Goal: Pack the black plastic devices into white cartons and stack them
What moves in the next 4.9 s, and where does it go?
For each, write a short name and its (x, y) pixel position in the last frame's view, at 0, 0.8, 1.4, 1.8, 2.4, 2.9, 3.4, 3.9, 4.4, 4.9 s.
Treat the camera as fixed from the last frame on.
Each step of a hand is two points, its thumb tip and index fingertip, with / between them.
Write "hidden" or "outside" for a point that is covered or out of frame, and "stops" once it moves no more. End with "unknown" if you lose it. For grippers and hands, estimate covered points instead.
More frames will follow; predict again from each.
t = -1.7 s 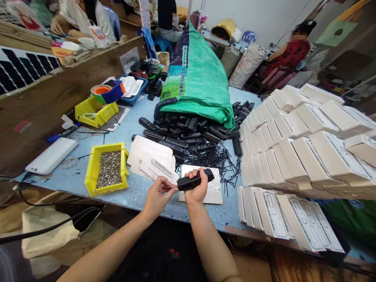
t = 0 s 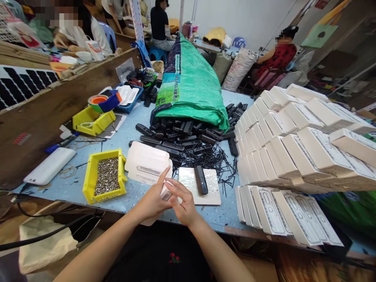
black plastic device: (201, 180) (181, 184) (164, 185) (165, 188) hidden hidden hidden hidden hidden hidden
black plastic device: hidden hidden hidden hidden hidden hidden (188, 153) (191, 186) (208, 191) (194, 186)
white carton: (164, 196) (160, 184) (162, 188) (164, 190) (172, 196) (284, 213) stops
left hand: (176, 200)/(168, 169) (160, 193)/(154, 179) (165, 195)/(160, 178) (167, 196)/(165, 180) (163, 188)/(159, 169) (115, 175)/(116, 179) (113, 173)/(114, 172) (163, 186)/(162, 186) (168, 189)/(167, 188) (176, 193)/(169, 188)
right hand: (173, 194)/(166, 182) (172, 196)/(176, 174) (186, 166)/(187, 160) (170, 182)/(167, 175) (172, 214)/(183, 180) (214, 172)/(213, 163) (194, 159)/(193, 152) (192, 180)/(193, 170) (206, 184)/(206, 176) (199, 175)/(201, 176)

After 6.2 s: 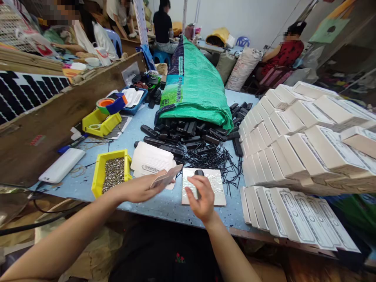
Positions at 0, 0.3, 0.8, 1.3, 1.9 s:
black plastic device: (200, 177) (200, 177) (200, 177) (200, 177) (210, 184)
white carton: (166, 176) (165, 196) (171, 198) (173, 196) (159, 184)
left hand: (164, 186)/(170, 183) (169, 215)/(170, 178) (181, 203)/(172, 169) (182, 202)/(177, 170) (152, 178)/(156, 174)
right hand: (188, 186)/(186, 176) (170, 203)/(175, 203) (179, 193)/(172, 185) (181, 191)/(175, 182) (202, 186)/(207, 175)

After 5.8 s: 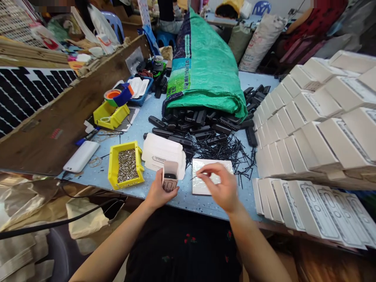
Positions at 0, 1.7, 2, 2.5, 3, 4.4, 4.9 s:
black plastic device: hidden hidden hidden (219, 139) (205, 170) (220, 171) (220, 171)
white carton: (170, 179) (315, 204) (313, 208) stops
white carton: (163, 154) (163, 154) (163, 154) (163, 154) (163, 154) (174, 184) (181, 191)
right hand: (203, 176)/(202, 172) (285, 186)/(296, 173) (220, 138)/(215, 136) (218, 142)/(216, 136) (216, 160)/(213, 161) (185, 187)/(188, 188) (190, 180)/(184, 173)

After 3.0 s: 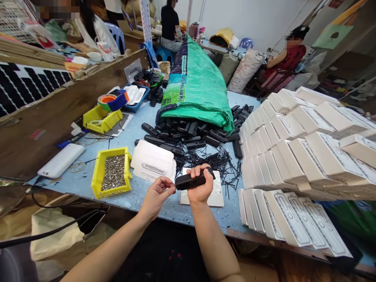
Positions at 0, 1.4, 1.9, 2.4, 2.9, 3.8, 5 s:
black plastic device: (194, 179) (207, 180) (207, 180) (207, 180) (187, 183) (171, 184) hidden
white carton: (153, 163) (163, 193) (169, 201) (161, 205) (163, 181) (168, 186) (177, 188)
left hand: (175, 187)/(170, 183) (163, 205)/(166, 179) (177, 207)/(177, 184) (171, 194)/(164, 169) (157, 180)/(161, 177) (171, 195)/(167, 173) (177, 192)/(168, 169)
right hand: (205, 170)/(202, 171) (173, 196)/(176, 197) (179, 189)/(173, 181) (191, 192)/(182, 182) (182, 190)/(193, 179) (184, 176)/(183, 168) (169, 203)/(177, 180)

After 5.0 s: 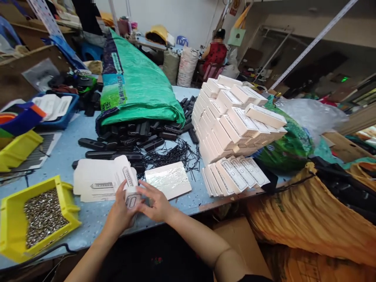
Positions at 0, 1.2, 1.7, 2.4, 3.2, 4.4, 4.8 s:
black plastic device: hidden hidden (127, 155) (158, 180) (140, 178) (162, 184) (147, 181)
white carton: (132, 198) (227, 175) stops
white carton: (125, 174) (118, 189) (97, 191) (97, 191) (97, 191) (106, 188) (120, 213)
left hand: (139, 201)/(124, 182) (108, 189)/(130, 176) (47, 219)/(56, 213) (50, 208)/(53, 206) (132, 194)/(134, 192) (100, 210)/(108, 202) (128, 227)/(130, 199)
right hand: (130, 218)/(134, 190) (146, 182)/(142, 180) (139, 164)/(136, 154) (160, 179)/(163, 174) (160, 165)/(160, 162) (169, 174)/(173, 166) (124, 215)/(124, 209)

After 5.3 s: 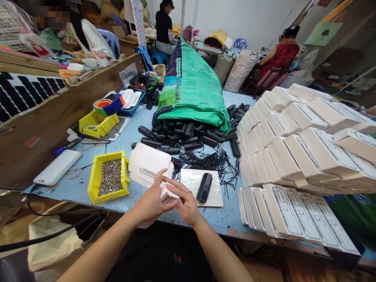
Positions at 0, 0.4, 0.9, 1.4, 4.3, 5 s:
black plastic device: (204, 187) (204, 187) (188, 189) (152, 193) hidden hidden
white carton: (166, 196) (156, 209) (168, 189) (154, 192) (282, 210) (282, 210)
left hand: (174, 205)/(169, 173) (167, 192)/(160, 170) (160, 183)/(165, 182) (161, 196)/(151, 179) (120, 175)/(118, 179) (144, 188)/(145, 184)
right hand: (173, 194)/(166, 184) (194, 196)/(183, 184) (178, 199)/(190, 181) (175, 181)/(174, 182) (327, 208)/(328, 198) (185, 157)/(186, 150)

